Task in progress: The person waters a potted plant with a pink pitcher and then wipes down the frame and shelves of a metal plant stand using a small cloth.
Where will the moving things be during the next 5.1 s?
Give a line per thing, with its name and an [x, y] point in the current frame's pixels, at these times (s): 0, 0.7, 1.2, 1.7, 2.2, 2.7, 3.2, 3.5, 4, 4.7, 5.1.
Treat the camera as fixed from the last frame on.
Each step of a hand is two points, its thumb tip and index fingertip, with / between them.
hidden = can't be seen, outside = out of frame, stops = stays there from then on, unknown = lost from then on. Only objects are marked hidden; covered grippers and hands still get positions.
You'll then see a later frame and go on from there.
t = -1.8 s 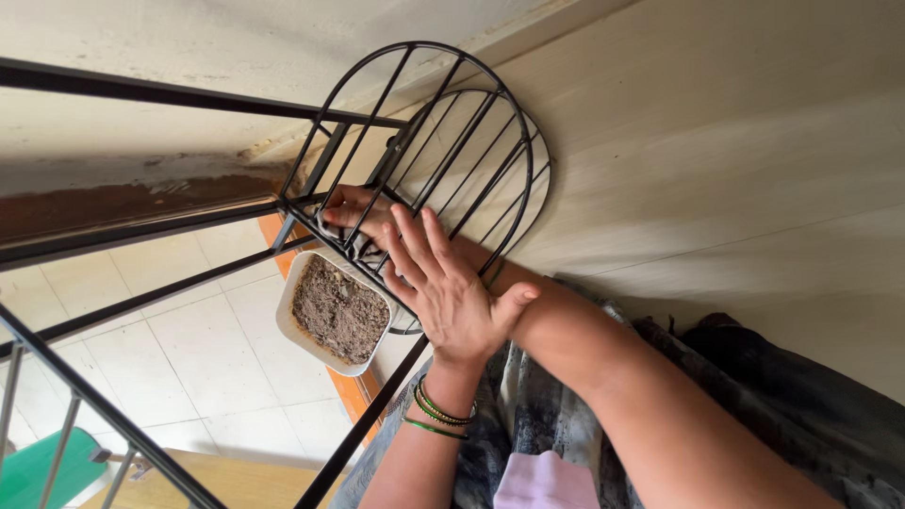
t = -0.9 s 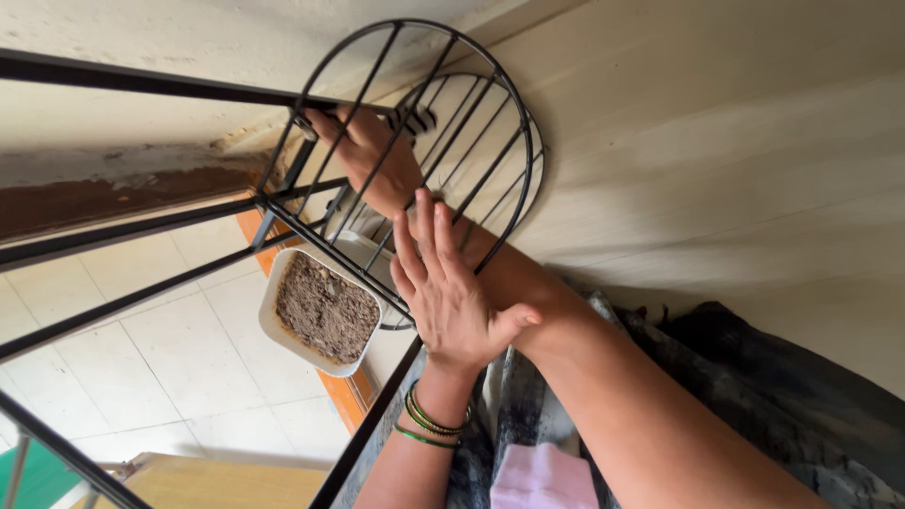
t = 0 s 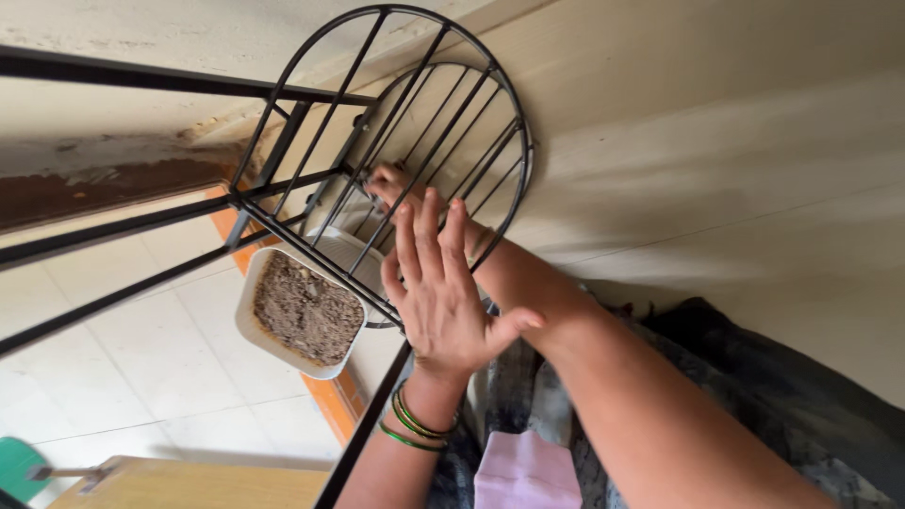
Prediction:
black-and-white striped cloth: [373, 181] [509, 183] [512, 178] [482, 176] [448, 171] [419, 178] [389, 151] [439, 90] [382, 121] [405, 79] [447, 59]
left hand: [550, 317]/[448, 200] [497, 309]/[470, 267] [491, 291]/[476, 254] [484, 280]/[488, 240] [484, 263]/[481, 244] [491, 254]/[483, 231] [493, 249]/[476, 214] [504, 265]/[475, 214] [505, 262]/[476, 214] [493, 249]/[478, 205] [507, 263]/[480, 207]
right hand: [363, 196]/[356, 151] [520, 213]/[508, 208] [517, 207]/[509, 204] [475, 196]/[479, 193] [439, 208]/[434, 204] [412, 211]/[402, 208] [386, 174]/[376, 164] [434, 128]/[427, 119] [395, 158]/[379, 148] [421, 98]/[393, 83] [458, 77]/[442, 55]

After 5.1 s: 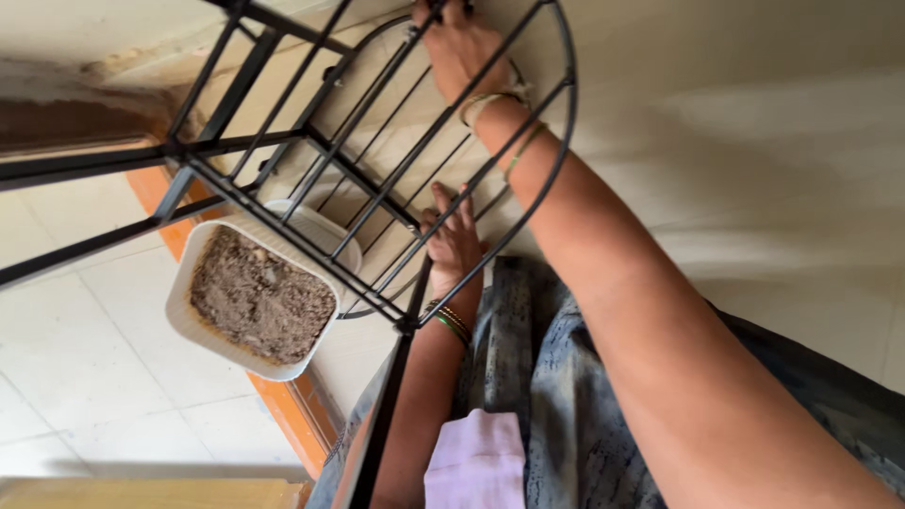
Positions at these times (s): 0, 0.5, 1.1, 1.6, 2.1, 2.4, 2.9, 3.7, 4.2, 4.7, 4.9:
black-and-white striped cloth: [436, 10] [475, 46] [352, 173] [349, 215] [430, 230] [462, 208] [420, 338] outside hidden hidden hidden
left hand: [488, 248]/[463, 186] [472, 241]/[462, 187] [487, 311]/[482, 277] [440, 285]/[410, 260] [437, 283]/[411, 242] [439, 282]/[437, 260] [426, 403]/[335, 306] outside [352, 429]/[338, 371] unknown
right hand: [447, 33]/[430, 4] [504, 87]/[526, 75] [362, 182]/[358, 157] [396, 234]/[390, 232] [462, 282]/[460, 273] [505, 223]/[503, 217] [420, 369]/[421, 345] outside unknown

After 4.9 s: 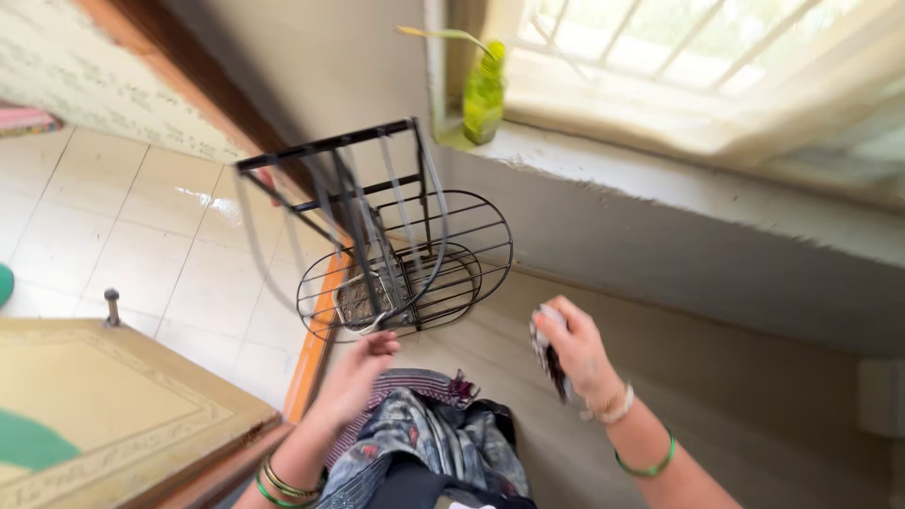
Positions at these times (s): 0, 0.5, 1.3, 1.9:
black-and-white striped cloth: [549, 353] [412, 302] [421, 330] [657, 447]
black metal plant stand: [382, 240] [382, 240] [402, 256] [552, 318]
left hand: [385, 359]/[392, 336] [237, 213]/[310, 202] [295, 176]/[294, 185] [511, 245]/[504, 255]
right hand: [539, 319]/[541, 327] [431, 240]/[412, 250] [424, 283]/[408, 296] [654, 405]/[650, 409]

